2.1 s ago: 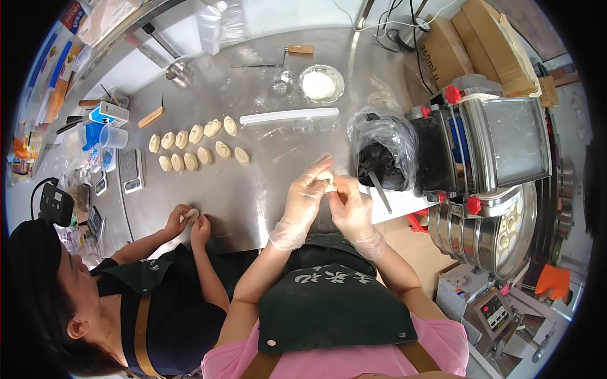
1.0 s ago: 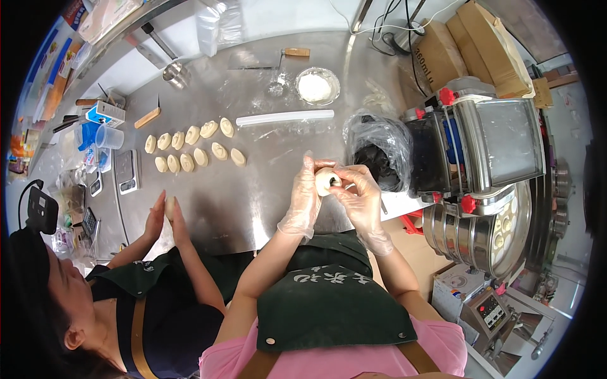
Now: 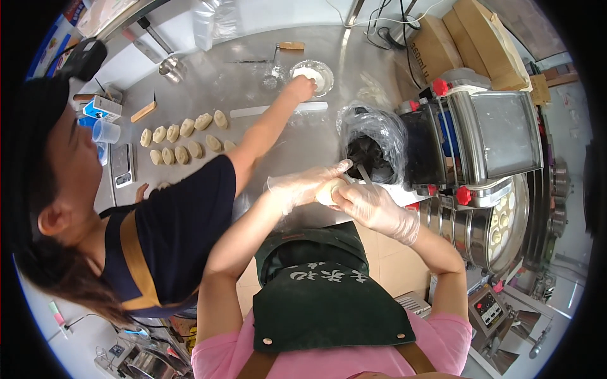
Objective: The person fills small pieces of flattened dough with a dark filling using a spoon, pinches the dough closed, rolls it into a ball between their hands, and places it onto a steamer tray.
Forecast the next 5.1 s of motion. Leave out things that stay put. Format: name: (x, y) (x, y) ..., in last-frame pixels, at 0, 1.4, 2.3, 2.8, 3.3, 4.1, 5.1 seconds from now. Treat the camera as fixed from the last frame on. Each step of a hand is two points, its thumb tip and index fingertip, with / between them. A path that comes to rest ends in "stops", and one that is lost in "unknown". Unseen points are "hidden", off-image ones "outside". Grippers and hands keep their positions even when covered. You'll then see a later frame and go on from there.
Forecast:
filled dough bun: (328, 192) (365, 206) (328, 222) (312, 205) (310, 197) stops
left hand: (345, 161)/(350, 186) (354, 188)/(375, 185) (309, 222)/(335, 202) (293, 199)/(306, 188) (294, 210)/(293, 187) (293, 208)/(298, 185) (288, 207)/(294, 190)
right hand: (344, 206)/(334, 193) (373, 215)/(372, 206) (330, 227)/(337, 217) (311, 220)/(317, 192) (329, 207)/(327, 186) (328, 203)/(322, 183) (327, 194)/(323, 181)

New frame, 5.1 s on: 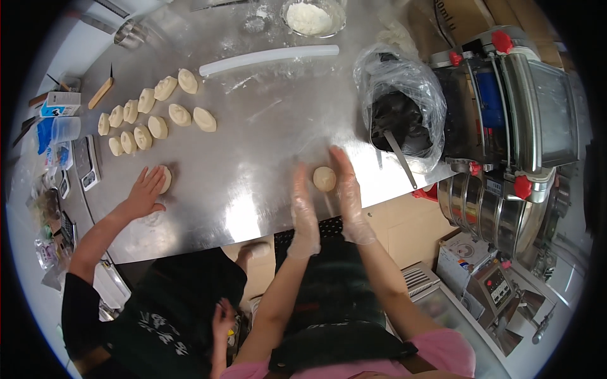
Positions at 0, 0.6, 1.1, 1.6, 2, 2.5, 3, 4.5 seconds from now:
filled dough bun: (324, 178) (415, 216) (478, 246) (515, 242) (528, 239) (509, 217) (527, 219) hidden
left hand: (296, 196)/(301, 165) (236, 208)/(242, 178) (277, 131)/(278, 106) (509, 104)/(473, 70) (546, 101)/(516, 59) (515, 100)/(476, 56) (442, 129)/(441, 96) (172, 180)/(175, 175)
right hand: (350, 173)/(342, 152) (320, 175)/(320, 171) (471, 260)/(479, 231) (509, 253)/(518, 229) (521, 247)/(532, 228) (504, 226)/(513, 213) (520, 230)/(526, 227) (185, 177)/(189, 168)

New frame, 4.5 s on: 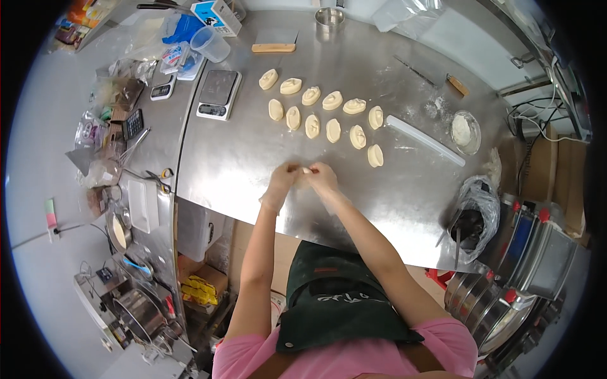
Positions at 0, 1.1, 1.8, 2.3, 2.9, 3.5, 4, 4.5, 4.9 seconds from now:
flattened dough round: (303, 176) hidden (389, 218) (389, 218) (389, 218) (389, 218) (389, 223) (392, 227) (394, 229)
oval dough piece: (268, 80) (265, 85) (299, 150) (408, 172) stops
oval dough piece: (290, 86) (290, 86) (299, 87) (423, 174) stops
oval dough piece: (276, 110) (276, 110) (276, 110) (276, 110) (273, 117) (338, 148) (395, 181) stops
oval dough piece: (293, 118) (293, 118) (293, 118) (293, 118) (289, 127) (423, 194) stops
left hand: (300, 172)/(300, 168) (263, 95)/(273, 76) (308, 162)/(307, 142) (394, 175)/(399, 157) (281, 126)/(280, 113) (383, 195)/(390, 176) (379, 217)/(380, 192) (396, 231)/(400, 206) (390, 237)/(394, 219)
right hand: (306, 174)/(311, 168) (355, 157)/(362, 141) (303, 91)/(306, 85) (420, 174)/(427, 160) (284, 144)/(282, 139) (411, 206)/(428, 195) (376, 237)/(390, 215) (398, 240)/(403, 234) (386, 235)/(391, 227)

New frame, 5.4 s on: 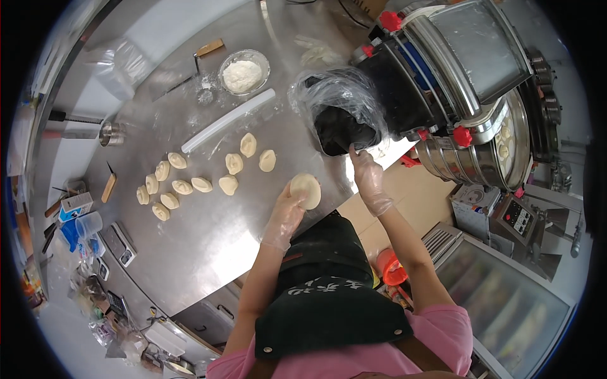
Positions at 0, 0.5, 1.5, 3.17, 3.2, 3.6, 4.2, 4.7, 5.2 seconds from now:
flattened dough round: (304, 191) (306, 176) (313, 155) (308, 154) (309, 154) (313, 152) (294, 161) (271, 178) (262, 188)
flat metal filling spoon: (353, 150) (364, 135) (332, 166) (352, 150) (352, 150) (329, 167) (313, 174) (344, 158) (338, 175)
left hand: (304, 192)/(305, 177) (307, 183)/(308, 168) (314, 155)/(312, 144) (300, 148)/(306, 142) (299, 147)/(307, 142) (307, 145)/(313, 140) (291, 160)/(290, 146) (276, 173)/(276, 157) (263, 181)/(270, 165)
right hand: (360, 162)/(353, 146) (374, 145)/(365, 134) (344, 187)/(339, 170) (358, 167)/(351, 155) (357, 168)/(352, 156) (346, 186)/(336, 170) (338, 191)/(328, 175) (345, 166)/(341, 152) (300, 192)/(288, 181)

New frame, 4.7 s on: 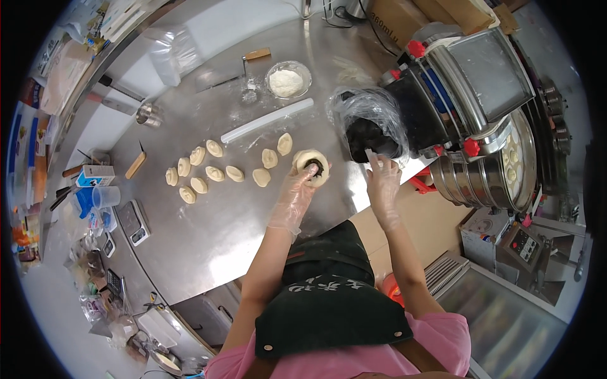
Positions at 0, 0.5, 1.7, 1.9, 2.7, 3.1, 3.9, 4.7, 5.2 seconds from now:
flattened dough round: (311, 168) (305, 173) (304, 189) (308, 190) (296, 186) (297, 187) (305, 184) (304, 183) (310, 188)
left hand: (315, 165)/(315, 154) (304, 169)/(310, 158) (309, 193)/(310, 173) (310, 194)/(314, 174) (302, 186)/(295, 165) (301, 190)/(304, 167) (305, 190)/(310, 166) (302, 186)/(303, 161) (307, 184)/(310, 159)
right hand: (372, 172)/(370, 159) (334, 184)/(327, 171) (320, 200)/(319, 191) (320, 198)/(321, 188) (313, 196)/(311, 183) (313, 198)/(311, 182) (312, 193)/(315, 182) (309, 191)/(311, 183) (312, 194)/(314, 188)

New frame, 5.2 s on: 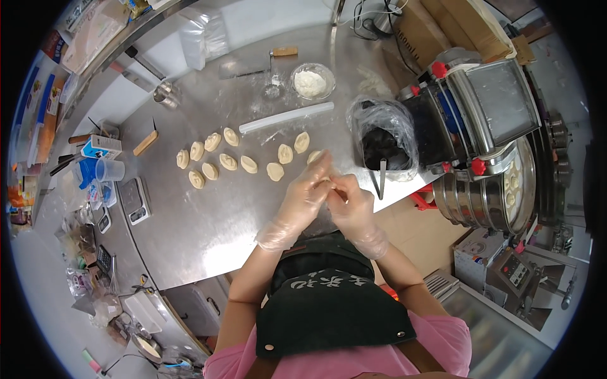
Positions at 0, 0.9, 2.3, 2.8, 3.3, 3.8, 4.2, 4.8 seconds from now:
flattened dough round: (328, 185) (326, 197) (375, 217) (376, 221) (338, 225) (324, 209) (327, 205) (329, 203)
left hand: (326, 181)/(331, 158) (317, 159)/(344, 183) (368, 185)/(387, 203) (373, 206)/(385, 202) (322, 221)/(350, 209) (308, 206)/(320, 192) (310, 219)/(311, 195) (312, 212)/(316, 189)
right hand: (328, 191)/(332, 185) (341, 206)/(338, 197) (383, 221)/(378, 212) (383, 217)/(386, 207) (339, 227)/(346, 215) (322, 222)/(328, 196) (339, 210)/(343, 189) (343, 198)/(340, 184)

